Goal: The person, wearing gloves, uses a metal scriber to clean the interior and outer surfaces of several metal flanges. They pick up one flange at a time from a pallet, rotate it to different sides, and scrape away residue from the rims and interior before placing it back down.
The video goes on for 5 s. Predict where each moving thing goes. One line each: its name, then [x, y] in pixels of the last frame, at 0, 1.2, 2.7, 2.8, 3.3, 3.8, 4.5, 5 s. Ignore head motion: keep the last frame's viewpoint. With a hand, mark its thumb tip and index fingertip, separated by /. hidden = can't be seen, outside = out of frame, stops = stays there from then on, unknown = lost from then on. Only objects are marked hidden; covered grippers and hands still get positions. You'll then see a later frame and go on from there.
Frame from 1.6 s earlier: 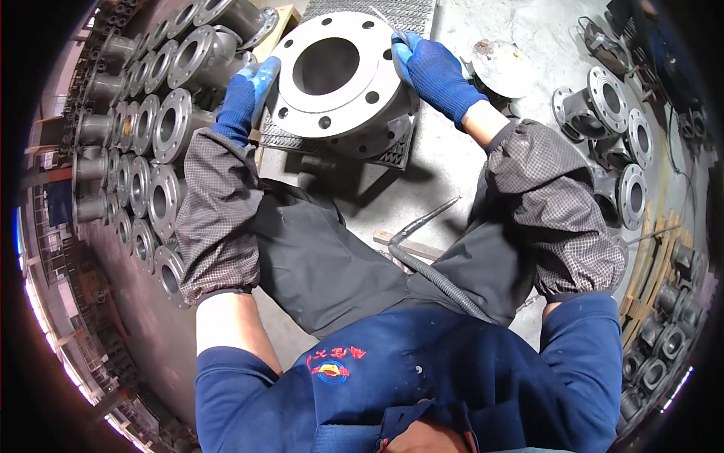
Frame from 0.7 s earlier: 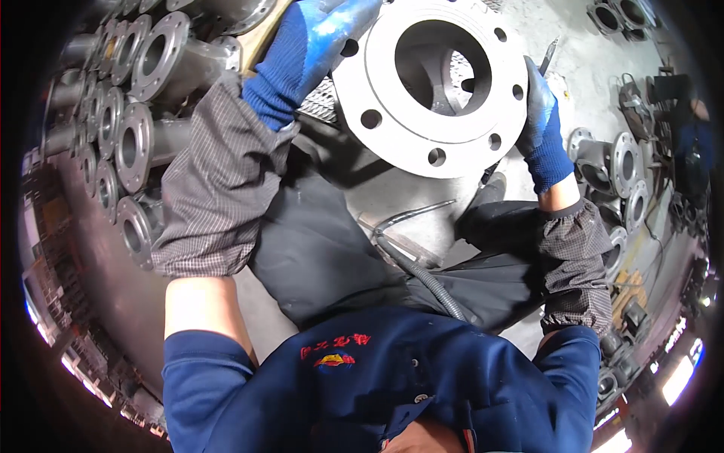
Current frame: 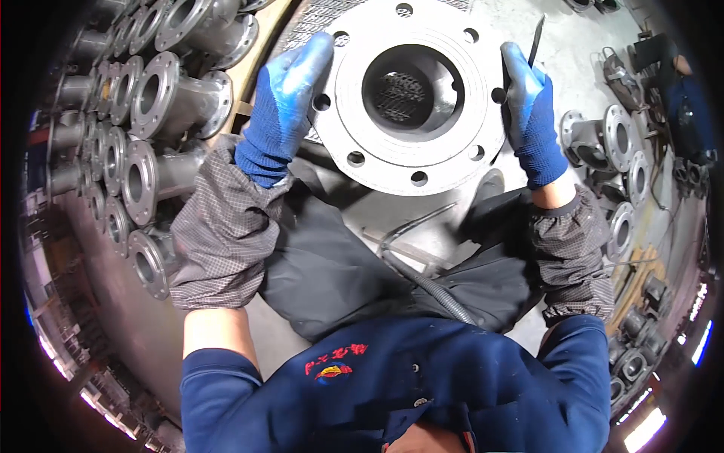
grey flanged metal valve body: [409, 96] [327, 120] [348, 87] [346, 83] [320, 82] [302, 86] [308, 91] [331, 95]
thin metal scriber blade: [526, 79] [407, 132] [462, 125] [462, 122] [448, 119] [429, 90] [425, 118] [443, 123]
left hand: [338, 61]/[340, 39] [338, 162]/[276, 82] [298, 112]/[257, 43] [291, 102]/[254, 42] [218, 66]/[237, 42] [195, 79]/[229, 67] [197, 89]/[229, 71] [260, 95]/[252, 59]
right hand: [496, 80]/[499, 51] [350, 51]/[331, 73] [447, 88]/[436, 101] [446, 86]/[435, 98] [432, 85]/[420, 91] [408, 56]/[400, 53] [405, 80]/[399, 84] [423, 89]/[419, 92]

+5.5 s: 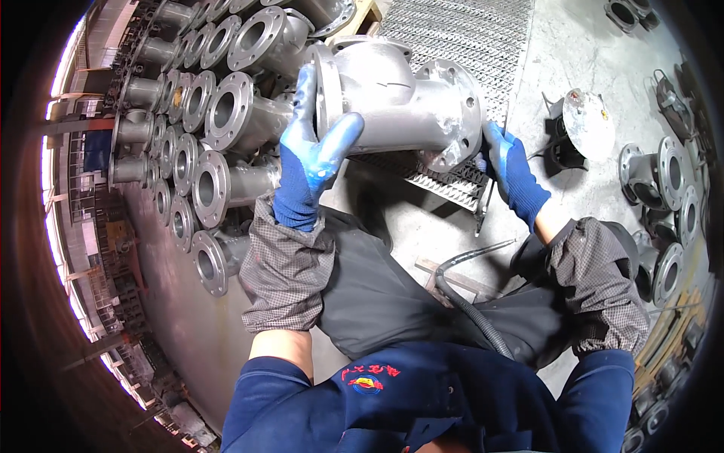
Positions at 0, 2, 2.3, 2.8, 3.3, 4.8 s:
grey flanged metal valve body: [394, 104] [396, 122] [387, 105] [385, 103] [395, 109] [392, 145]
thin metal scriber blade: [496, 164] [486, 177] [474, 167] [493, 125] [508, 85] [479, 100]
left hand: [355, 118]/[312, 73] [346, 105]/[317, 56] [345, 67]/[333, 41] [312, 62]/[322, 47] [386, 96]/[352, 45] [322, 111]/[335, 94]
right hand: [486, 123]/[475, 138] [474, 129]/[467, 134] [481, 112]/[466, 123] [478, 87]/[469, 105] [494, 39]/[467, 51] [462, 71]/[449, 86]

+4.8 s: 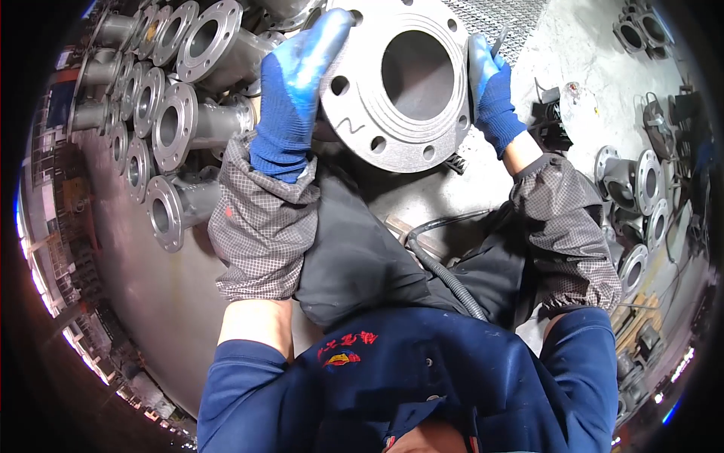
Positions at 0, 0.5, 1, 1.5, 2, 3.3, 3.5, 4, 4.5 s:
grey flanged metal valve body: [396, 88] [425, 66] [435, 74] [435, 61] [431, 69] [389, 96] [391, 97] [426, 74] [432, 48]
thin metal scriber blade: [489, 66] [515, 105] [518, 121] [521, 99] [510, 120] [456, 157] [467, 159] [492, 131] [467, 147]
left hand: [337, 32]/[349, 22] [456, 33]/[456, 38] [343, 39]/[366, 41] [356, 3]/[374, 8] [344, 29]/[360, 24] [336, 92]/[314, 34] [323, 79]/[320, 36] [393, 65]/[382, 8] [376, 31]/outside
right hand: [478, 34]/[459, 46] [515, 64]/[505, 57] [513, 92]/[505, 78] [520, 62]/[507, 59] [513, 79]/[497, 73] [464, 88]/[446, 90] [481, 84]/[458, 85] [510, 74]/[487, 72] [479, 109]/[478, 99]

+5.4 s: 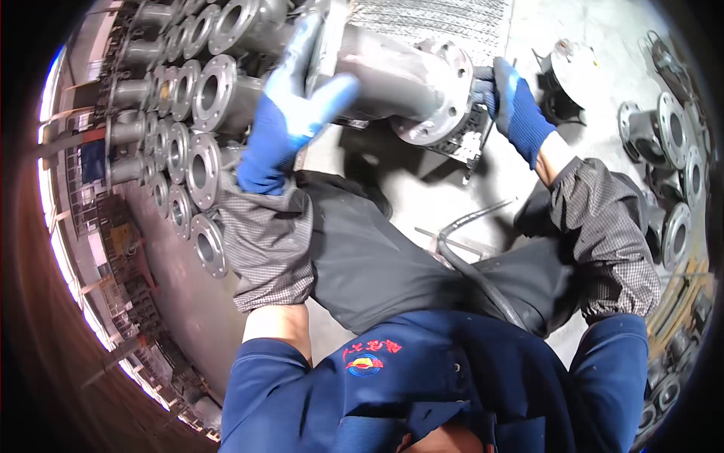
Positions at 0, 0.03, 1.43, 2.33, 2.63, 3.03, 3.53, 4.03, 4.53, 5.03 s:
grey flanged metal valve body: [385, 77] [383, 77] [373, 113] [380, 108] [380, 108] [382, 108] [383, 108] [382, 108] [375, 107] [380, 105]
thin metal scriber blade: [491, 122] [492, 122] [524, 165] [476, 170] [468, 160] [466, 170] [465, 169] [465, 166] [498, 173] [576, 164]
left hand: [342, 81]/[320, 21] [349, 87]/[320, 24] [336, 114]/[280, 75] [348, 112]/[291, 70] [350, 116]/[289, 76] [349, 110]/[289, 75] [348, 110]/[286, 76] [343, 108]/[284, 74] [326, 122]/[273, 81] [319, 125]/[272, 83]
right hand: [495, 62]/[472, 70] [495, 61]/[468, 68] [511, 103]/[486, 112] [474, 167]/[474, 133] [468, 163]/[467, 132] [459, 164]/[461, 136] [460, 166]/[459, 136] [458, 147]/[451, 121] [488, 133]/[484, 103] [584, 133]/[586, 117]

